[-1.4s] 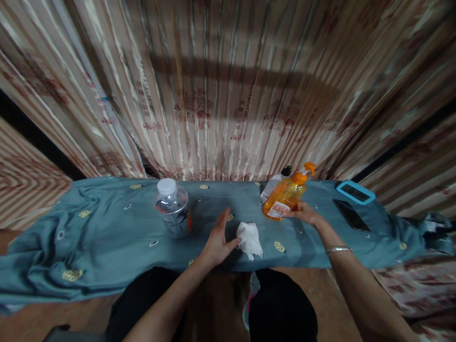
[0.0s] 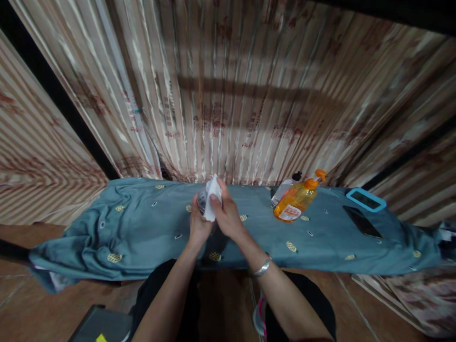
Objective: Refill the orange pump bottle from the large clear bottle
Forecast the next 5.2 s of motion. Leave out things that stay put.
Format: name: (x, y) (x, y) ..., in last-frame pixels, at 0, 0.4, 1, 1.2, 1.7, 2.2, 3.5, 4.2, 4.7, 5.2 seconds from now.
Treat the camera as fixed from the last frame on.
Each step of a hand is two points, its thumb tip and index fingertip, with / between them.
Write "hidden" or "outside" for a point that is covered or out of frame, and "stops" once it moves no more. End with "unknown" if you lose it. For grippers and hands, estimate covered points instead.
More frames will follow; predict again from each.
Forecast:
large clear bottle with white cap: (205, 202) (211, 205) (212, 205) (216, 204) (214, 206) (213, 206) (210, 211) (175, 195) (175, 195) (167, 195)
white tissue: (213, 197) (219, 195) (227, 194) (225, 225) (223, 210) (224, 208) (235, 232) (248, 210) (256, 203) (201, 240)
left hand: (215, 209)/(200, 193) (219, 215)/(204, 196) (218, 218)/(199, 199) (219, 217)/(207, 200) (222, 216)/(206, 197) (220, 219)/(209, 199) (222, 222)/(209, 204) (187, 201)/(165, 187) (184, 206)/(170, 197) (180, 206)/(166, 201)

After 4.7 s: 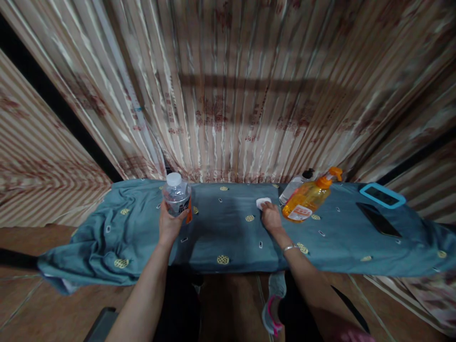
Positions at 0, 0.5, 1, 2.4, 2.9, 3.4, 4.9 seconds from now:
large clear bottle with white cap: (178, 198) (171, 198) (169, 200) (168, 201) (160, 198) (176, 200) (175, 198)
white tissue: (263, 203) (207, 244) (237, 244) (243, 194) (235, 243) (210, 246) (202, 221)
left hand: (188, 209)/(173, 200) (184, 208)/(169, 204) (185, 211)/(169, 204) (176, 212)/(163, 205) (173, 209)/(158, 204) (188, 212)/(175, 204) (186, 209)/(173, 202)
right hand: (248, 210)/(252, 203) (209, 258)/(208, 245) (230, 261)/(233, 248) (228, 202)/(233, 195) (236, 262)/(233, 248) (202, 261)/(204, 247) (194, 236)/(198, 225)

